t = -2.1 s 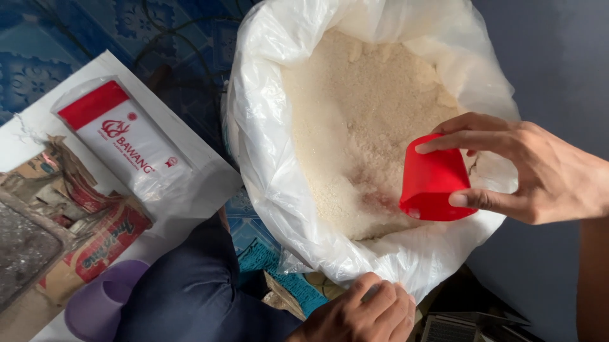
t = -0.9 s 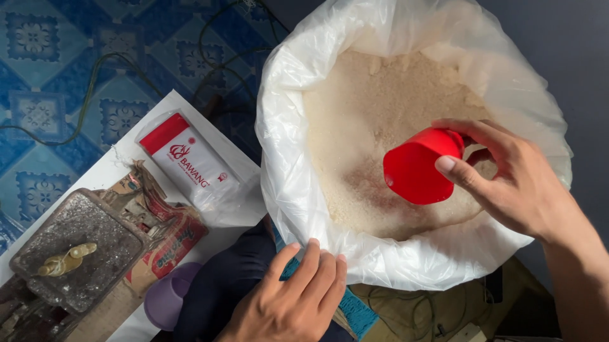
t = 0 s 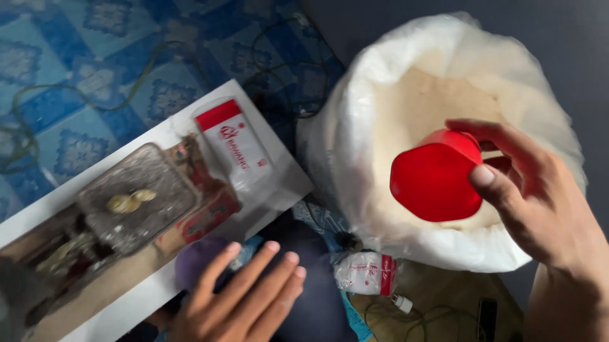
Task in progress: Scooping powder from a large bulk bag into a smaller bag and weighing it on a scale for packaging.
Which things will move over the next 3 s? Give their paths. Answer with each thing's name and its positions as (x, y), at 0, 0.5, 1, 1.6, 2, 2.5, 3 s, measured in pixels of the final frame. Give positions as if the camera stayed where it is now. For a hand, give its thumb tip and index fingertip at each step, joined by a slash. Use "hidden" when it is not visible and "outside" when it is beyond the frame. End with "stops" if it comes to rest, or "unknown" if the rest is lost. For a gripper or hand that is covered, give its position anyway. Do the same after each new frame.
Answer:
red plastic scoop cup: (437, 178) (210, 267) (170, 277) (176, 275) (174, 277) (172, 272) (203, 250)
left hand: (294, 293)/(304, 276) outside outside outside outside outside outside
right hand: (477, 165)/(451, 126) (210, 274)/(224, 213) (176, 297)/(162, 263) (186, 296)/(165, 281) (185, 296)/(163, 280) (176, 299)/(178, 260) (205, 255)/(225, 222)

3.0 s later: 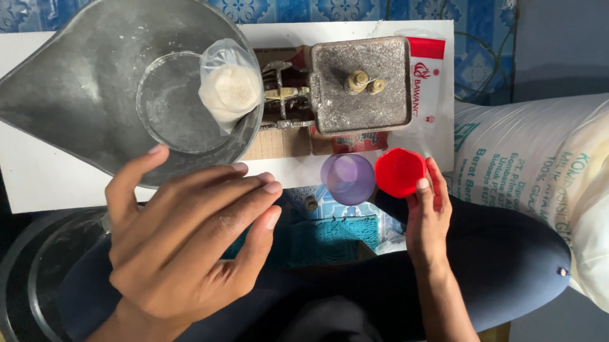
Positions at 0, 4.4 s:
red plastic scoop cup: (401, 172) outside
left hand: (271, 199)/(277, 193) (268, 139)/(270, 131)
right hand: (421, 180)/(430, 159) outside

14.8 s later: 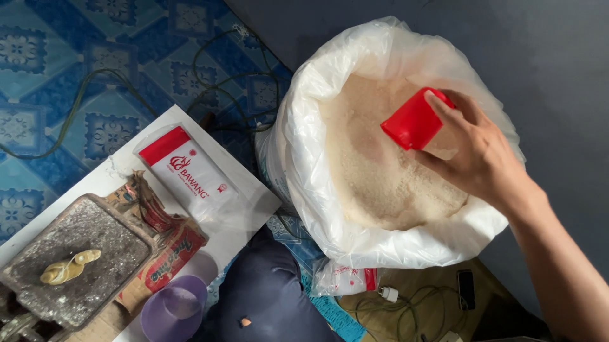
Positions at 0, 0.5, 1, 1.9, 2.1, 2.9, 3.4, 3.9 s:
red plastic scoop cup: (416, 120) (406, 134) (404, 143) hidden hidden hidden hidden hidden
right hand: (418, 159)/(429, 94) (456, 144)/(425, 123) (412, 159)/(415, 120) outside outside outside outside outside

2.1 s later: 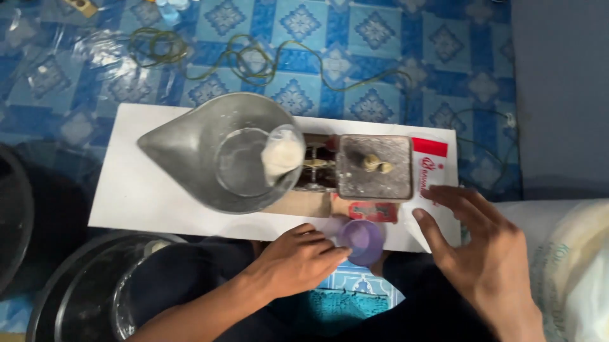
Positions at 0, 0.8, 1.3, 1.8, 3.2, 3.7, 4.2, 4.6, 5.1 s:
small clear plastic bag of powder: (283, 154) (289, 153) (297, 143) (293, 150) (345, 118) (342, 130) (355, 120) stops
left hand: (339, 255)/(344, 252) (271, 124)/(256, 122) (281, 139)/(272, 135) (265, 145)/(265, 133) (297, 110)/(326, 90) (297, 105)/(341, 106) (345, 101)/(305, 77) (328, 99)/(309, 105) (333, 85)/(312, 103)
right hand: (420, 213)/(425, 196) (286, 141)/(297, 131) (295, 144)/(298, 135) (298, 140)/(299, 141) (362, 113)/(357, 84) (354, 105)/(364, 122) (365, 89)/(375, 111) (368, 91)/(384, 113) (367, 105)/(375, 120)

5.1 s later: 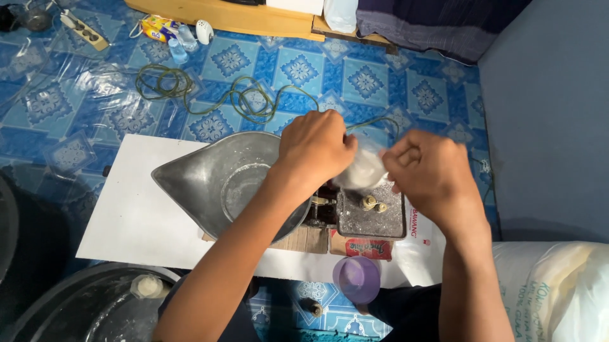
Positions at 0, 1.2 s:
small clear plastic bag of powder: (362, 165) (348, 176)
left hand: (352, 137)/(333, 150) (331, 142)/(315, 155)

